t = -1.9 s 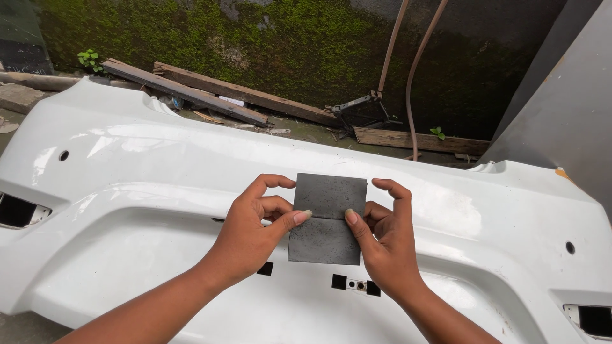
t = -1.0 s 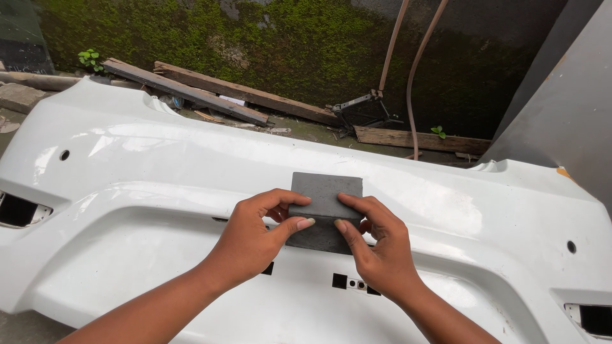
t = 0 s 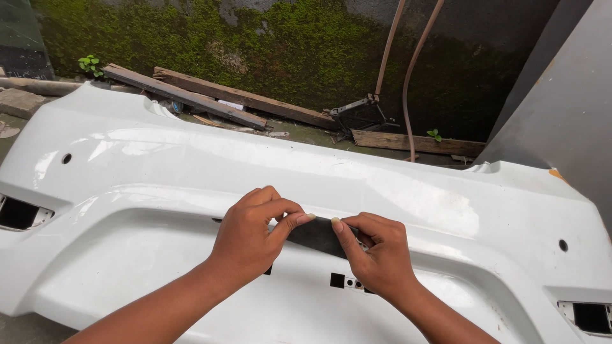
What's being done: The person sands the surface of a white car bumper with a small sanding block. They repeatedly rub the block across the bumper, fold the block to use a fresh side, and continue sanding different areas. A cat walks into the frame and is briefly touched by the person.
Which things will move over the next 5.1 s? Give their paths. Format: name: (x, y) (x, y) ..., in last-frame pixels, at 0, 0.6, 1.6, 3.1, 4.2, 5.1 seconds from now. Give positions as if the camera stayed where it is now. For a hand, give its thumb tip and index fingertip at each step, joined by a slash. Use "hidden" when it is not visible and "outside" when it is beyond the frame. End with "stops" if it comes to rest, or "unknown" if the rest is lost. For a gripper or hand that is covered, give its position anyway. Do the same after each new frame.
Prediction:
dark gray sandpaper piece: (321, 236) (323, 246) (330, 229) (336, 231) (342, 175) (359, 168)
left hand: (304, 215)/(300, 221) (310, 220)/(308, 231) (313, 228)/(311, 199) (308, 215)/(303, 190) (325, 249)/(319, 186) (318, 256)/(315, 195)
right hand: (336, 224)/(338, 236) (330, 234)/(330, 242) (339, 219)/(336, 231) (345, 240)/(323, 200) (354, 183)/(335, 157) (364, 174)/(356, 151)

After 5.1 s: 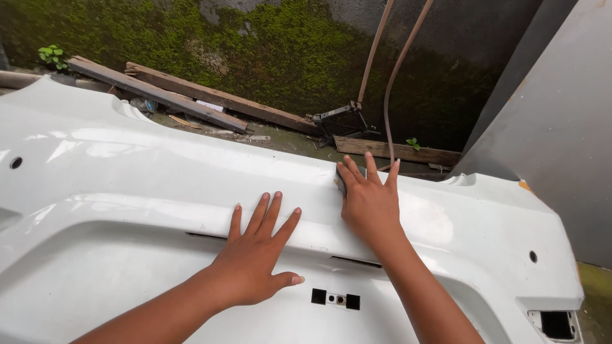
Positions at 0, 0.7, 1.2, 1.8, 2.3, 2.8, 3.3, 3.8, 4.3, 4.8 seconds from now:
dark gray sandpaper piece: (343, 182) (334, 190) (335, 182) (321, 179) (326, 174) (321, 207) (287, 239) (293, 229) (315, 176) (316, 181)
left hand: (301, 276)/(298, 210) (300, 278)/(298, 211) (300, 281)/(297, 211) (299, 282)/(297, 212) (296, 280)/(298, 213) (275, 218)/(286, 201) (272, 212)/(290, 195) (247, 210)/(265, 189) (264, 228)/(274, 199) (257, 220)/(263, 191)
right hand: (349, 188)/(341, 164) (332, 195)/(333, 169) (333, 187)/(333, 161) (319, 185)/(317, 158) (322, 178)/(318, 156) (313, 220)/(308, 191) (256, 281)/(272, 221) (280, 251)/(288, 204) (306, 177)/(314, 153) (308, 181)/(309, 157)

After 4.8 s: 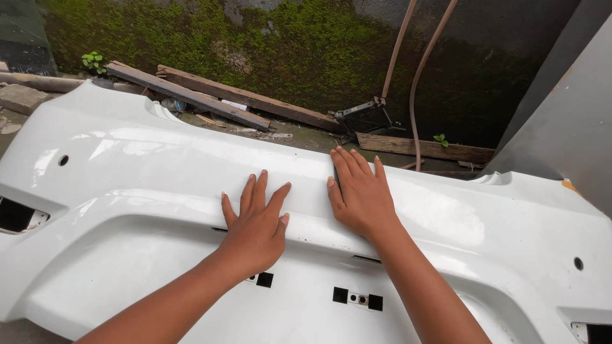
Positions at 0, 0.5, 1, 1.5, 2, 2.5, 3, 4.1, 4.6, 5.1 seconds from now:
dark gray sandpaper piece: (338, 179) (325, 190) (320, 180) (301, 179) (306, 170) (307, 178) (313, 176) (351, 224) (352, 224) (356, 228)
left hand: (280, 217)/(286, 188) (280, 217)/(283, 184) (282, 219)/(283, 186) (284, 218)/(283, 186) (280, 221)/(282, 188) (282, 222)/(283, 187) (296, 237)/(297, 190) (283, 277)/(301, 202) (282, 246)/(301, 198) (289, 238)/(299, 199)
right hand: (331, 179)/(332, 154) (321, 196)/(314, 161) (303, 180)/(315, 152) (288, 176)/(292, 154) (301, 175)/(298, 155) (297, 178)/(299, 152) (308, 182)/(306, 155) (348, 236)/(343, 203) (347, 237)/(343, 203) (345, 244)/(344, 205)

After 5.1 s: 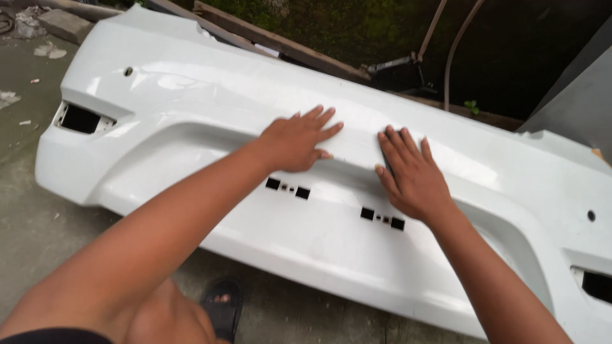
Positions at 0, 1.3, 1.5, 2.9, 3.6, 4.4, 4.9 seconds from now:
dark gray sandpaper piece: (388, 156) (362, 143) (355, 160) (344, 173) (371, 151) (350, 155) (323, 147)
left hand: (329, 154)/(340, 124) (332, 120)/(330, 91) (329, 121)/(329, 92) (334, 120)/(334, 89) (351, 135)/(353, 142) (308, 168)/(322, 135) (285, 164)/(303, 130)
right hand: (377, 168)/(380, 136) (339, 158)/(352, 122) (336, 175)/(345, 139) (349, 179)/(332, 146) (376, 147)/(362, 143) (348, 172)/(342, 143) (318, 173)/(310, 147)

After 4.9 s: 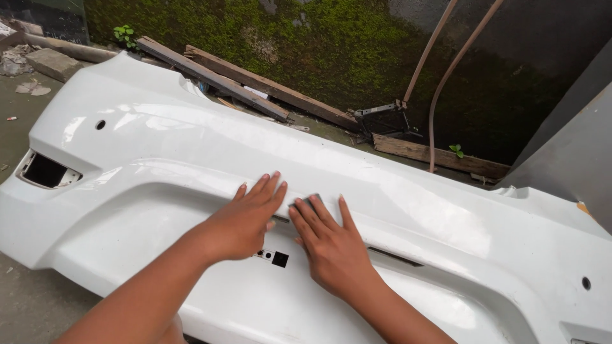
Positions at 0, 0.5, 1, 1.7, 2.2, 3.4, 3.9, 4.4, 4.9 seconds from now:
dark gray sandpaper piece: (305, 209) (307, 215) (262, 202) (331, 208) (399, 207) (335, 195) (347, 211) (348, 212) (353, 215)
left hand: (265, 224)/(285, 187) (221, 222)/(260, 183) (215, 225)/(250, 183) (284, 233)/(308, 198) (357, 226)/(363, 188) (326, 189)/(331, 182) (333, 211)/(334, 192) (339, 217)/(334, 197) (347, 223)/(344, 193)
right hand: (300, 237)/(291, 210) (302, 244)/(289, 218) (256, 232)/(246, 202) (320, 240)/(314, 206) (418, 204)/(393, 196) (452, 216)/(403, 185) (388, 215)/(377, 202) (341, 244)/(362, 201) (344, 247)/(361, 201)

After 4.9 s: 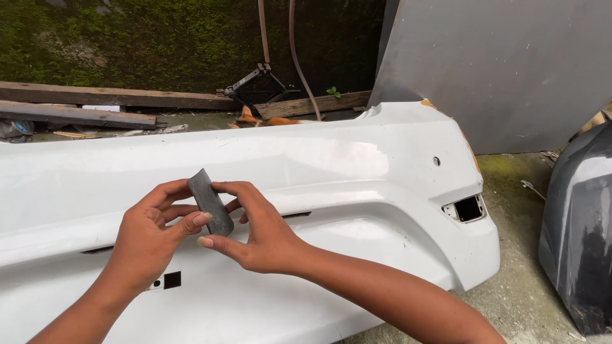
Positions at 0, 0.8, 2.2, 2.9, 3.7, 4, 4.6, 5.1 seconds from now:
dark gray sandpaper piece: (210, 204) (209, 202) (262, 161) (229, 196) (196, 143) (148, 150) (216, 138) (261, 134)
left hand: (208, 214)/(199, 184) (201, 201)/(208, 185) (197, 206)/(210, 190) (185, 201)/(197, 186) (129, 179)/(117, 156) (117, 181)/(107, 160) (120, 185)/(112, 164) (130, 184)/(118, 162)
right hand: (203, 242)/(213, 186) (206, 233)/(219, 182) (266, 164)/(269, 143) (239, 205)/(221, 192) (186, 161)/(195, 138) (129, 173)/(139, 148) (197, 152)/(208, 128) (240, 150)/(258, 128)

